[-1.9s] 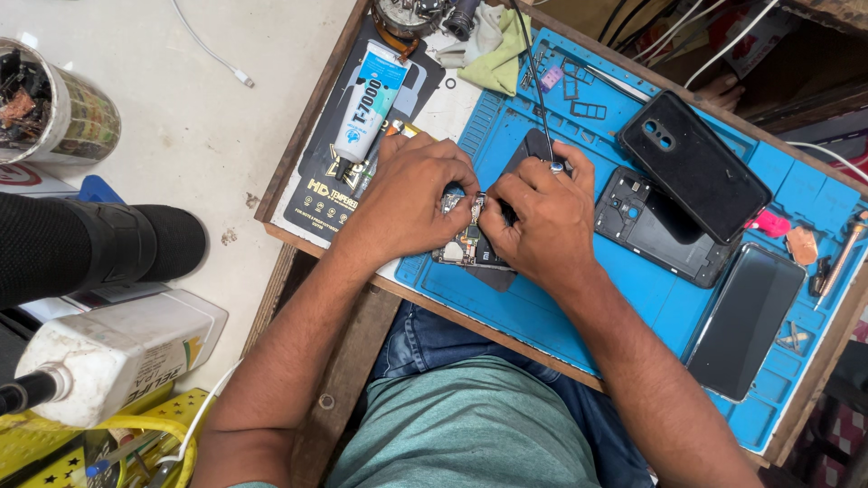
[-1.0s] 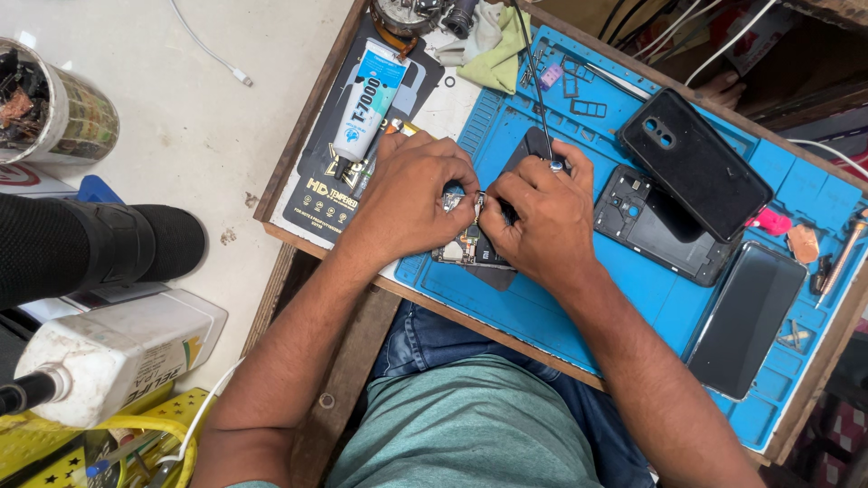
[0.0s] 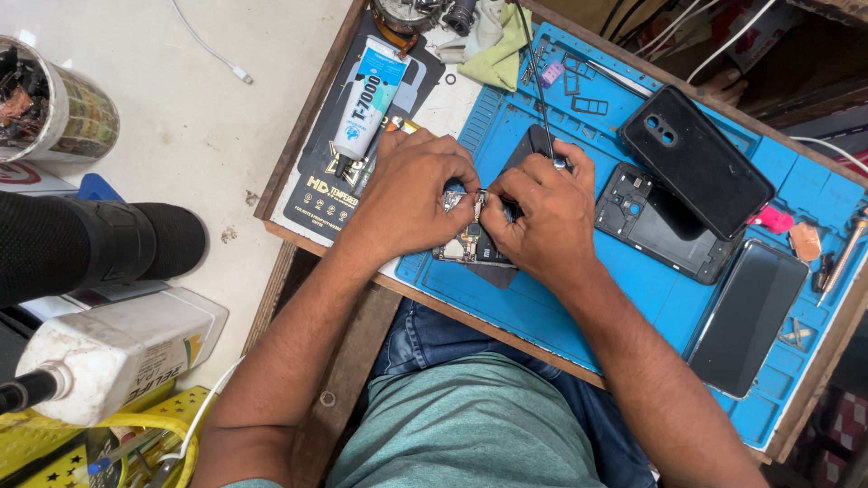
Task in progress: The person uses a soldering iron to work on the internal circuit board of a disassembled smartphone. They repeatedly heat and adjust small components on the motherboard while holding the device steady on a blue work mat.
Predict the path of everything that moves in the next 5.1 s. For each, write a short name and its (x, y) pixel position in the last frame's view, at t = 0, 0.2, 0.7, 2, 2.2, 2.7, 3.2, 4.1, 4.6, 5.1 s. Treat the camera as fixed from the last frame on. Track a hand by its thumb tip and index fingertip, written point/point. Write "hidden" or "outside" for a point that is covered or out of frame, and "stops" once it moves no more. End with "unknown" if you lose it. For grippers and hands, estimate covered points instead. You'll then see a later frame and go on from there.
opened smartphone with exposed circuit board: (487, 230) (487, 231) (488, 231) (487, 232) (485, 232) (486, 235) (486, 235) (490, 235) (505, 232) (511, 221)
thin soldering probe with black cord: (513, 197) (513, 197) (514, 198) (513, 199) (511, 199) (512, 202) (513, 202) (528, 192) (545, 144) (545, 144)
right hand: (489, 198)/(496, 198) (490, 198)/(497, 198) (491, 197)/(497, 199) (489, 198)/(496, 198) (488, 198)/(495, 198) (488, 201)/(493, 199) (489, 202)/(494, 200) (510, 199)/(509, 183) (586, 161)/(586, 147) (590, 245)/(591, 231)

